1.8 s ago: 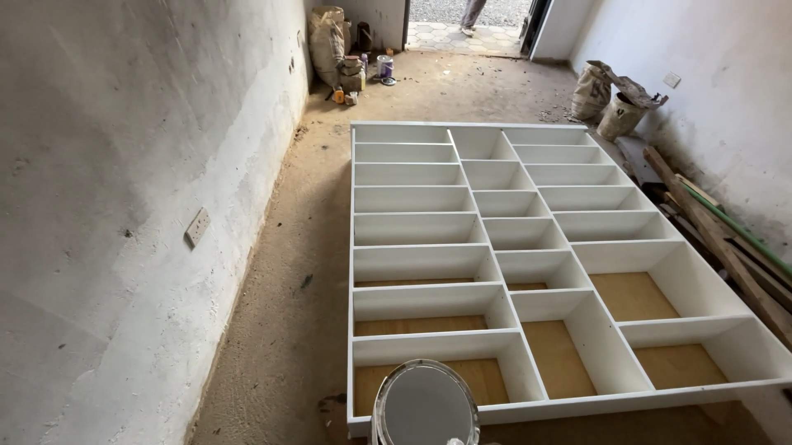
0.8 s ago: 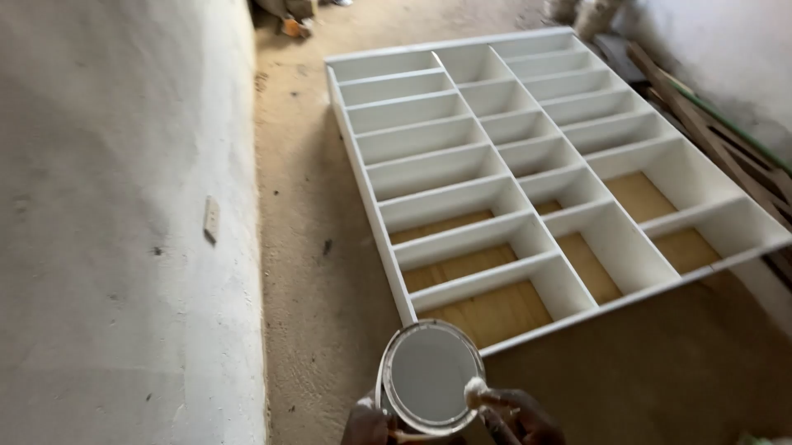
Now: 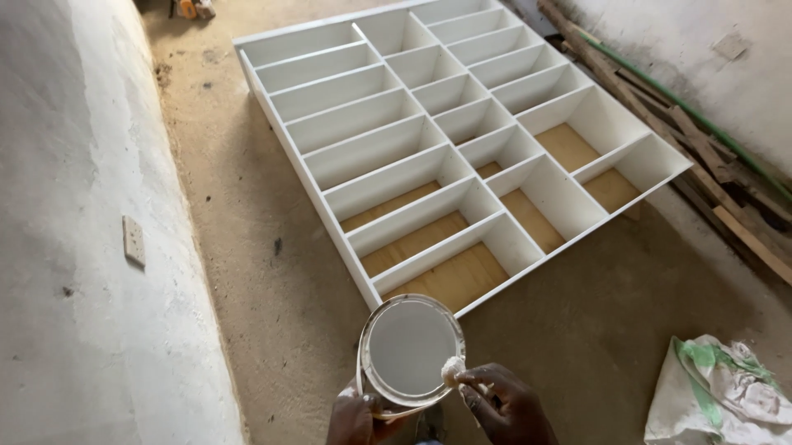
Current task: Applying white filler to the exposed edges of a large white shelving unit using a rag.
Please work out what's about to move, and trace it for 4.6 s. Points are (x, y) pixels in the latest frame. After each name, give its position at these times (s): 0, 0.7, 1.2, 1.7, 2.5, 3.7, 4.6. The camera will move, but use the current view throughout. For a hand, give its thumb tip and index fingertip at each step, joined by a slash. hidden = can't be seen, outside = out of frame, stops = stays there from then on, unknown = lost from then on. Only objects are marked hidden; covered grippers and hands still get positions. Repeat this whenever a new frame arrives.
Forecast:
open paint can: (411, 351) (432, 365) (417, 361) (405, 360) (405, 354) (434, 313) (478, 255)
balled white rag: (454, 372) (490, 367) (485, 372) (474, 370) (458, 370) (469, 315) (503, 260)
left hand: (380, 409)/(382, 377) (391, 420)/(391, 385) (377, 423)/(384, 395) (360, 413)/(373, 378) (366, 400)/(379, 370) (405, 346)/(411, 335) (461, 260)/(458, 250)
right hand: (465, 390)/(459, 379) (500, 385)/(498, 377) (497, 391)/(495, 382) (485, 389)/(483, 380) (471, 388)/(467, 379) (477, 326)/(474, 320) (509, 261)/(512, 259)

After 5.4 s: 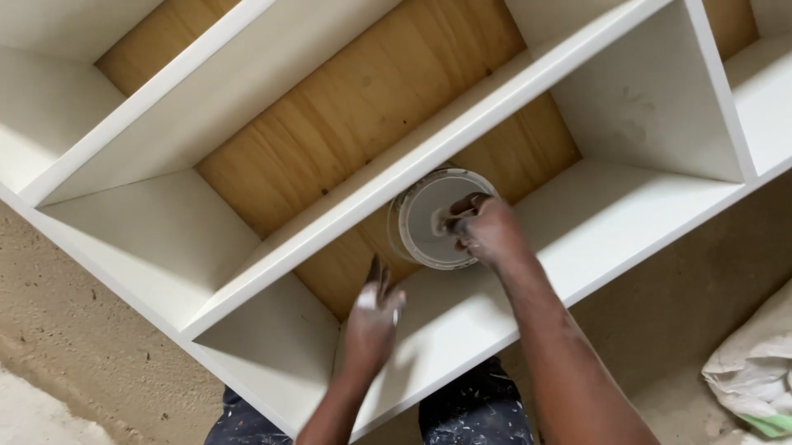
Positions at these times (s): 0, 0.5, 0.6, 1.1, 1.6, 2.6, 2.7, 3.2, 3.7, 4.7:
balled white rag: (444, 222) (441, 218) (440, 217) (437, 214) (429, 233) (449, 252) (447, 251) (434, 248) (388, 239) (350, 252)
left hand: (407, 294)/(380, 260) (367, 330)/(365, 287) (360, 330)/(358, 290) (354, 325)/(354, 292) (358, 325)/(362, 292) (355, 318)/(361, 288) (354, 318)/(360, 288) (349, 318)/(355, 288) (345, 316)/(351, 282) (348, 310)/(357, 283)
right hand: (446, 226)/(453, 217) (436, 198)/(438, 204) (438, 198)/(440, 202) (448, 209)/(441, 215) (443, 231)/(431, 226) (447, 233)/(449, 237) (446, 230)/(449, 237) (450, 237)/(437, 243) (391, 258)/(396, 231) (337, 253)/(347, 240)

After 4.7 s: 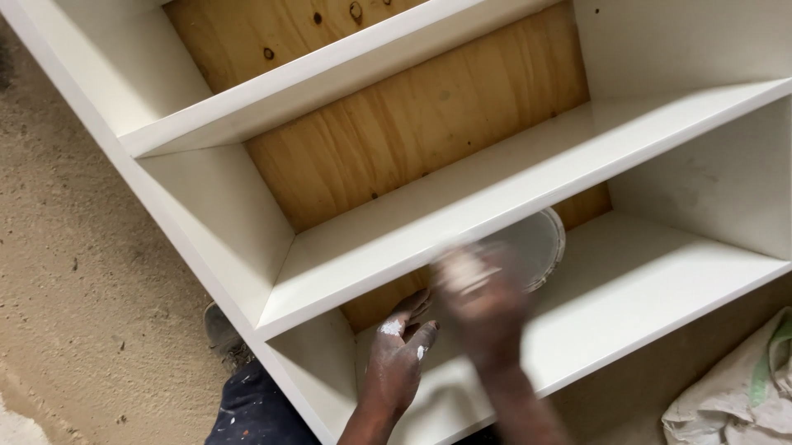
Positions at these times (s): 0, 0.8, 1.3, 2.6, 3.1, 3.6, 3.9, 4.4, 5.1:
balled white rag: (462, 271) (635, 178) (379, 306) (637, 162) outside (738, 184) outside outside outside
left hand: (426, 329)/(427, 300) (429, 323)/(420, 300) (408, 332)/(408, 343) (491, 309)/(492, 268) (484, 281)/(483, 260) (538, 314)/(537, 266) (620, 333)/(609, 274) (496, 332)/(488, 293) (674, 323)/(655, 270)
right hand: (446, 269)/(459, 257) (603, 174)/(619, 167) (384, 296)/(382, 282) (632, 153)/(642, 150) outside (735, 181)/(742, 181) outside outside outside

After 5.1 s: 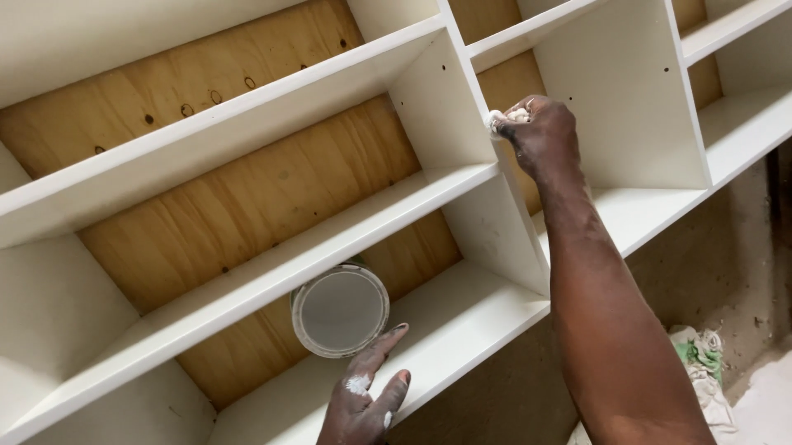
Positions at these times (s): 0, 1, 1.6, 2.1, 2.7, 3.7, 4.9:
balled white rag: (506, 120) (384, 334) hidden hidden (326, 325) (354, 346) (492, 95)
left hand: (404, 376)/(404, 328) (292, 441)/(301, 399) (242, 439)/(261, 395) (238, 437)/(258, 392) (223, 439)/(245, 394) outside/(238, 426) (516, 302)/(502, 274)
right hand: (495, 126)/(510, 121) (388, 333)/(380, 335) (349, 283)/(352, 286) (344, 291)/(350, 296) (334, 311)/(332, 313) (367, 334)/(354, 327) (483, 103)/(490, 104)

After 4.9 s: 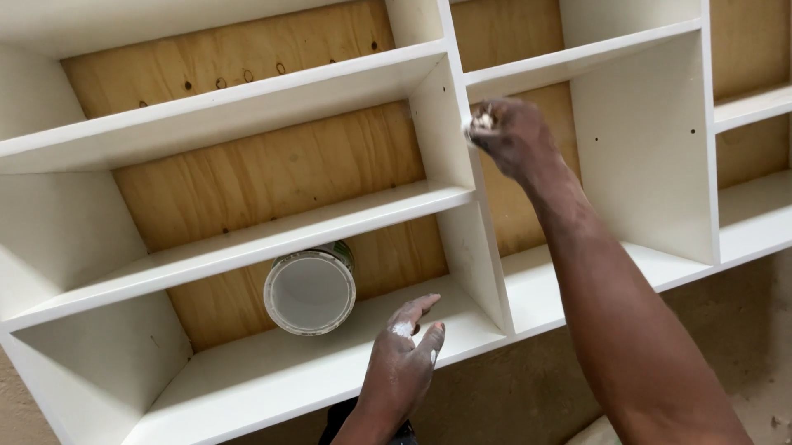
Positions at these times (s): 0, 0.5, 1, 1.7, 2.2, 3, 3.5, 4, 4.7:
balled white rag: (478, 124) (509, 222) (476, 118) (516, 299) (520, 307) (480, 132) (512, 310) (429, 162) (491, 197)
left hand: (438, 325)/(441, 296) (454, 318)/(457, 287) (466, 311)/(466, 280) (483, 339)/(482, 309) (472, 346)/(472, 316) (465, 315)/(466, 283) (475, 330)/(475, 299) (446, 340)/(448, 306) (434, 349)/(436, 317)
right hand: (467, 130)/(475, 132) (512, 227)/(507, 229) (473, 127)/(472, 123) (506, 302)/(511, 309) (514, 307)/(520, 299) (473, 138)/(475, 139) (507, 307)/(510, 315) (437, 173)/(428, 171) (494, 189)/(489, 197)

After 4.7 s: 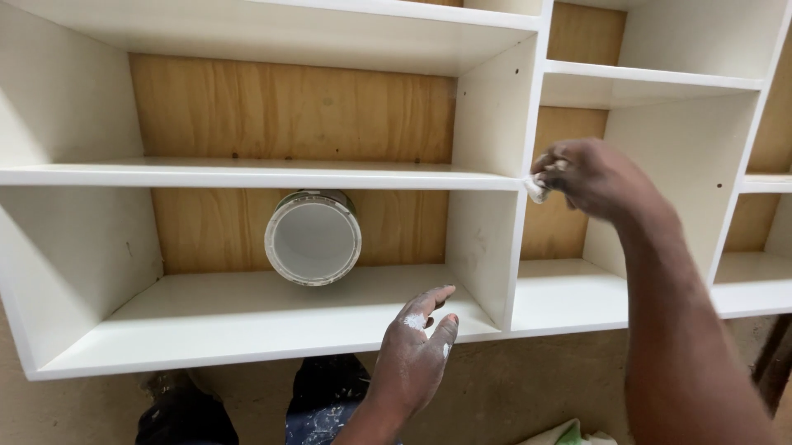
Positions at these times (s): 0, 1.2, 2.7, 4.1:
balled white rag: (540, 184) (445, 232) hidden (305, 254)
left hand: (450, 316)/(454, 288) (369, 330)/(376, 307) (168, 296)/(192, 275) (139, 290)/(165, 267)
right hand: (546, 177)/(536, 184) (455, 237)/(454, 226) (329, 231)/(334, 230) (308, 248)/(304, 258)

